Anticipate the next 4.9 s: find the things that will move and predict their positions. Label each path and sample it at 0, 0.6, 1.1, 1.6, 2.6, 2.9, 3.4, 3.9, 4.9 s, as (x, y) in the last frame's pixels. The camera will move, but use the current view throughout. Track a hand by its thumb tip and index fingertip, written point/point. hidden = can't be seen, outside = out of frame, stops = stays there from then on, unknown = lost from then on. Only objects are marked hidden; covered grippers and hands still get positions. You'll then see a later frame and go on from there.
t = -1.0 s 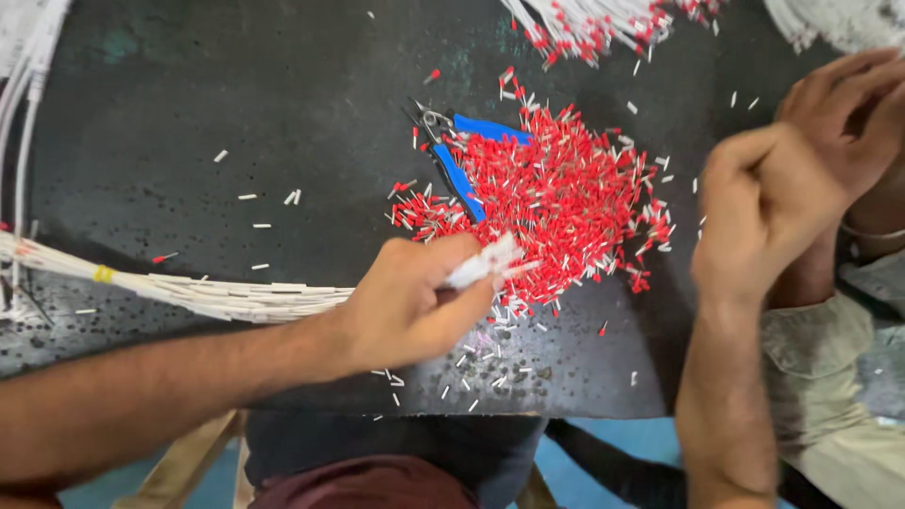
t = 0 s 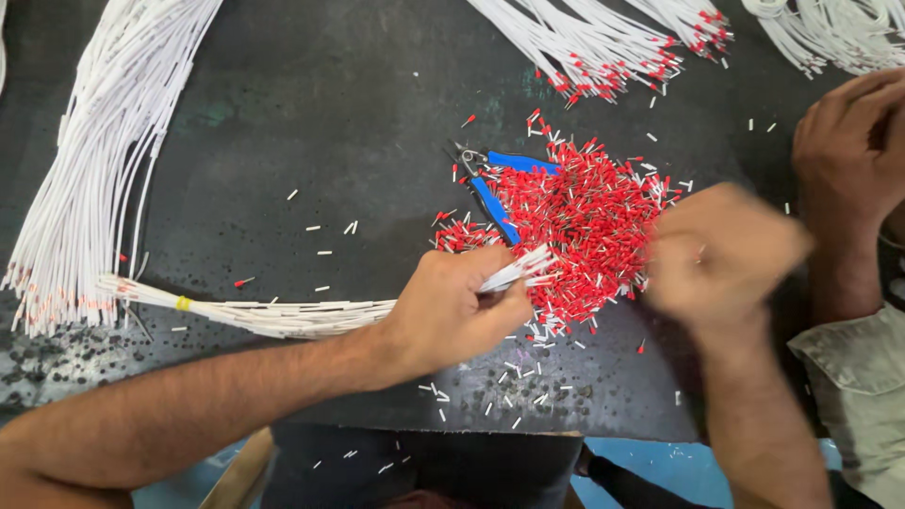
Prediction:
left hand: (522, 296)/(504, 293) (515, 301)/(514, 310) (528, 328)/(516, 321) (509, 280)/(496, 295) (515, 306)/(496, 311) (521, 319)/(507, 309) (520, 301)/(502, 306) (524, 323)/(522, 319) (520, 287)/(527, 292)
right hand: (639, 222)/(627, 225) (556, 299)/(548, 275) (574, 312)/(582, 312) (594, 378)/(601, 362) (626, 245)/(607, 231) (557, 315)/(556, 298) (663, 192)/(648, 209) (544, 305)/(538, 279) (611, 381)/(617, 369)

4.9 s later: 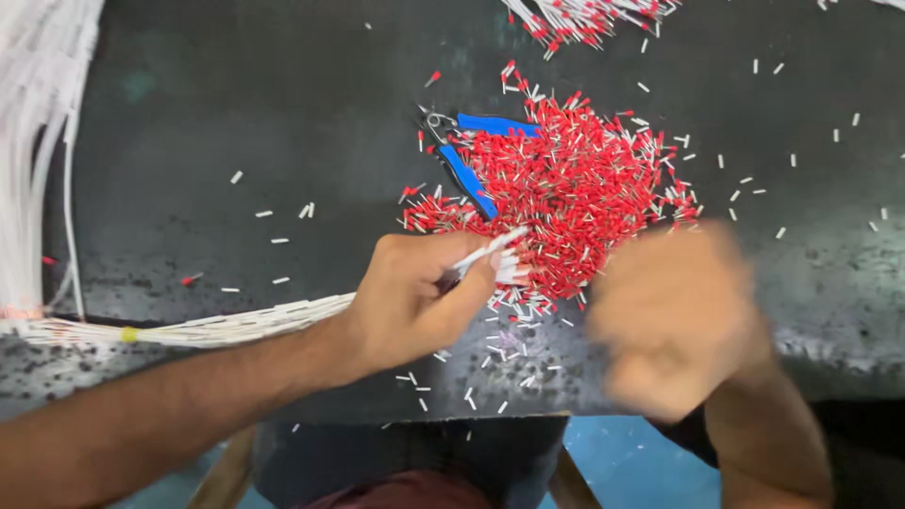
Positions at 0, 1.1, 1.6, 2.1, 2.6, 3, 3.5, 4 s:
white wire bundle with yellow band: (308, 312) (323, 308) (302, 298) (324, 296) (318, 296) (327, 286) stops
left hand: (496, 265)/(504, 270) (498, 338)/(479, 335) (473, 260)/(472, 261) (504, 270)/(530, 245) (471, 234)/(490, 240) (483, 223)/(500, 218) (476, 247)/(491, 232) (477, 243)/(489, 223)
right hand: (597, 360)/(603, 347) (552, 292)/(579, 284) (589, 273)/(599, 265) (558, 238)/(549, 219) (540, 236)/(543, 218) (541, 230)/(547, 205) (559, 209)/(552, 188) (581, 196)/(571, 178)

